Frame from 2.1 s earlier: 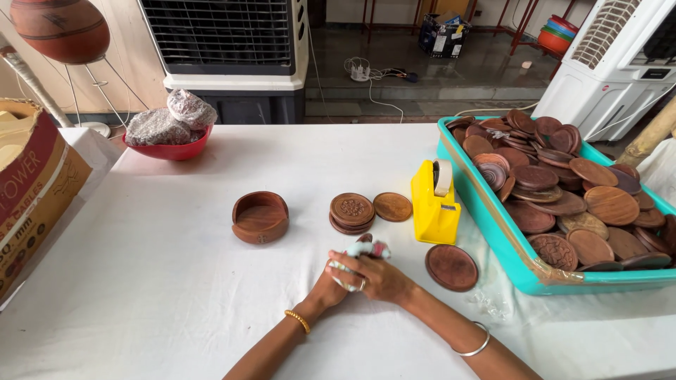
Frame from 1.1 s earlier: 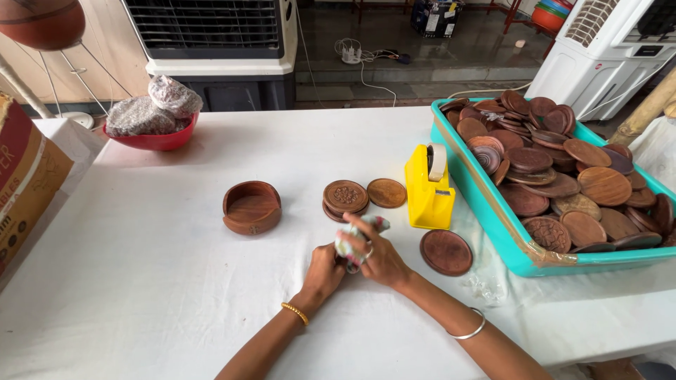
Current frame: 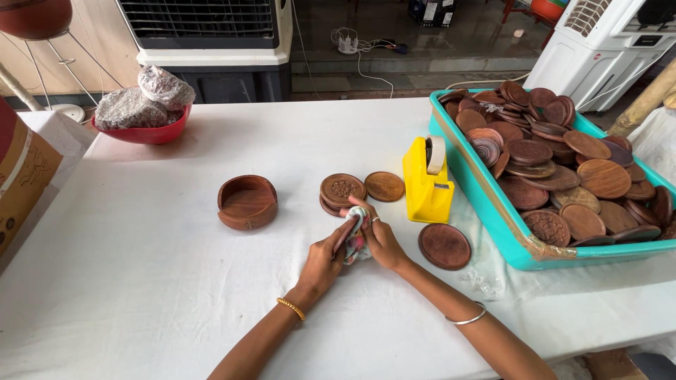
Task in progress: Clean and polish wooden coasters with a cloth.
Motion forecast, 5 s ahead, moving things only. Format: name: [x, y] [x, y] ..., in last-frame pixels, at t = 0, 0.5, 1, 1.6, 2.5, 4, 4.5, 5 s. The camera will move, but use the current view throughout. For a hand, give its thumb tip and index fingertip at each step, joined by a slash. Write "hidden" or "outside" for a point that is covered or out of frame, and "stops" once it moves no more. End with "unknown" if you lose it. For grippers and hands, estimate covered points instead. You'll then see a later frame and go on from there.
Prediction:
dark round wooden coaster: [344, 239] [344, 249] [344, 233] [345, 238] [350, 235] [349, 237] [344, 240] [340, 251]
floral polishing cloth: [356, 234] [354, 230] [359, 238] [363, 243] [368, 233] [370, 231] [357, 234] [355, 230]
left hand: [344, 250]/[350, 220] [342, 254]/[344, 247] [346, 241]/[349, 224] [345, 250]/[352, 227] [351, 253]/[355, 217] [356, 250]/[352, 222] [350, 249]/[351, 222] [342, 256]/[344, 247]
right hand: [360, 223]/[352, 198] [349, 242]/[338, 226] [361, 224]/[354, 212] [361, 226]/[354, 213] [364, 222]/[363, 206] [362, 224]/[366, 200] [358, 227]/[354, 201] [348, 239]/[335, 230]

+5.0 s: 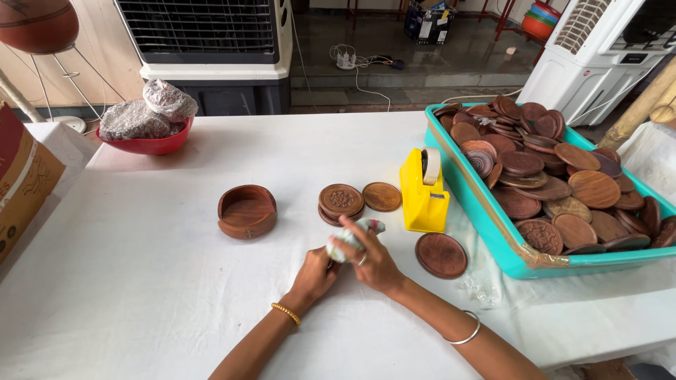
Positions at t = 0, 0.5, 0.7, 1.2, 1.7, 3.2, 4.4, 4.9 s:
dark round wooden coaster: [335, 262] [329, 257] [327, 256] [321, 251] [334, 258] [327, 260] [333, 250] [332, 249]
floral polishing cloth: [350, 241] [346, 236] [345, 233] [329, 228] [345, 247] [340, 238] [353, 235] [351, 240]
left hand: [337, 266]/[340, 257] [340, 260]/[339, 239] [337, 260]/[338, 244] [331, 254]/[330, 233] [337, 266]/[341, 252] [332, 266]/[331, 255] [337, 255]/[338, 237] [342, 256]/[341, 239]
right hand: [343, 249]/[330, 240] [353, 250]/[340, 235] [346, 250]/[327, 240] [333, 245]/[318, 228] [343, 251]/[339, 228] [338, 247]/[327, 239] [354, 240]/[350, 221] [348, 242]/[345, 220]

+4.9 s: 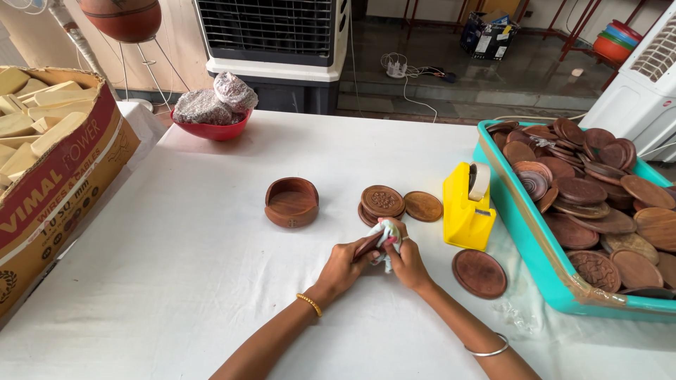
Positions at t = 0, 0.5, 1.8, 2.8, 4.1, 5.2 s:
dark round wooden coaster: [368, 246] hidden [365, 244] [360, 232] [354, 226] [352, 219]
floral polishing cloth: [387, 241] [375, 244] [376, 224] [376, 224] [368, 225] [355, 246]
left hand: [376, 254]/[378, 237] [367, 268]/[366, 261] [344, 223]/[371, 221] [338, 218]/[365, 212] [336, 215]/[367, 224] [328, 214]/[348, 215]
right hand: [384, 242]/[383, 219] [372, 253]/[362, 246] [377, 238]/[372, 225] [374, 237]/[371, 221] [375, 239]/[361, 228] [362, 250]/[352, 244]

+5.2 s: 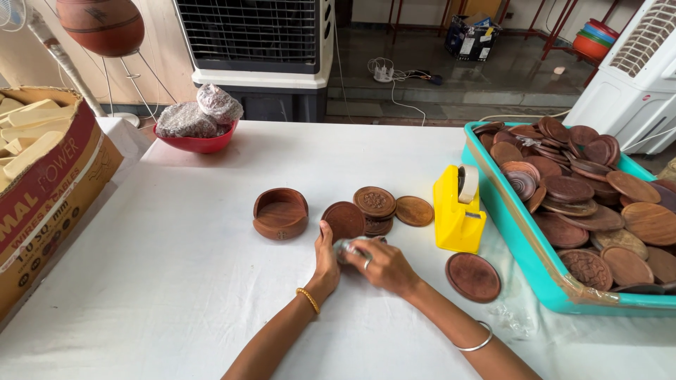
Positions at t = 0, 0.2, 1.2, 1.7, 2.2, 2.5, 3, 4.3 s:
dark round wooden coaster: [343, 224] [340, 223] [365, 235] [369, 236] [369, 233] [362, 248] [369, 239] [361, 242]
floral polishing cloth: [348, 250] [360, 224] [385, 228] [387, 229] [385, 236] [371, 239] [382, 237] [365, 242]
left hand: [320, 220]/[340, 219] [320, 219]/[340, 218] [369, 243]/[370, 219] [369, 246]/[374, 219] [365, 249]/[376, 218] [363, 253]/[370, 224] [363, 251]/[370, 227] [363, 255]/[369, 217]
right hand: [355, 254]/[345, 248] [363, 240]/[355, 226] [384, 231]/[389, 216] [385, 230]/[391, 216] [384, 228]/[389, 203] [377, 239]/[368, 222] [380, 233]/[377, 210] [372, 246]/[372, 234]

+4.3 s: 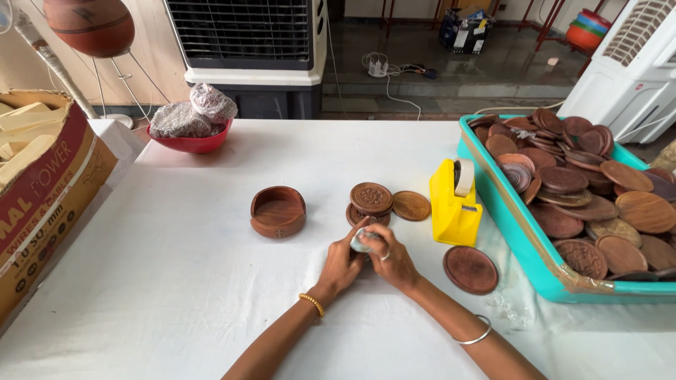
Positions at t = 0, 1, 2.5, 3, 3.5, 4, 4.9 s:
dark round wooden coaster: [358, 241] [364, 237] [372, 243] [365, 242] [366, 238] [358, 249] [360, 252]
floral polishing cloth: [362, 241] [379, 240] [386, 237] [380, 240] [382, 243] [370, 238] [369, 240]
left hand: [360, 254]/[365, 216] [363, 254]/[370, 215] [366, 254]/[376, 218] [367, 250]/[371, 215] [371, 244]/[368, 224] [362, 260]/[369, 236] [362, 261]/[365, 225]
right hand: [369, 244]/[369, 233] [377, 236]/[381, 223] [387, 231]/[390, 212] [379, 236]/[381, 219] [379, 231]/[382, 216] [371, 242]/[364, 227] [375, 239]/[368, 219]

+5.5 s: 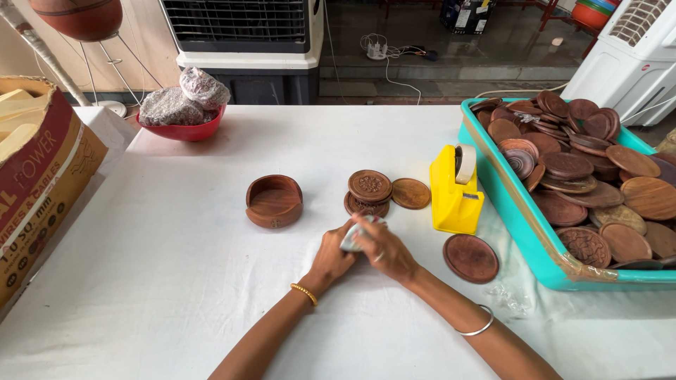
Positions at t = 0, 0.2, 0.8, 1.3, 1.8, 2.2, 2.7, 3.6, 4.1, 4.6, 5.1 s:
dark round wooden coaster: [354, 243] [356, 231] [362, 229] [367, 229] [355, 227] [354, 236] [358, 233] [354, 243] [357, 238] [354, 236] [356, 232]
floral polishing cloth: [357, 234] [372, 231] [374, 232] [383, 230] [373, 231] [368, 230] [375, 230] [363, 235] [368, 229] [365, 228] [374, 234]
left hand: [359, 246]/[364, 214] [357, 243]/[364, 209] [362, 243]/[366, 206] [370, 243]/[371, 204] [357, 238]/[344, 195] [359, 244]/[362, 212] [357, 248]/[363, 208] [356, 242]/[361, 217] [359, 247]/[366, 205] [359, 242]/[362, 209] [359, 240]/[362, 203]
right hand: [363, 235]/[367, 226] [370, 228]/[371, 216] [375, 226]/[379, 214] [379, 215]/[381, 206] [370, 226]/[373, 211] [370, 231]/[369, 222] [371, 229]/[373, 218] [362, 233]/[367, 218] [371, 230]/[365, 212] [368, 233]/[372, 217] [373, 225]/[379, 213]

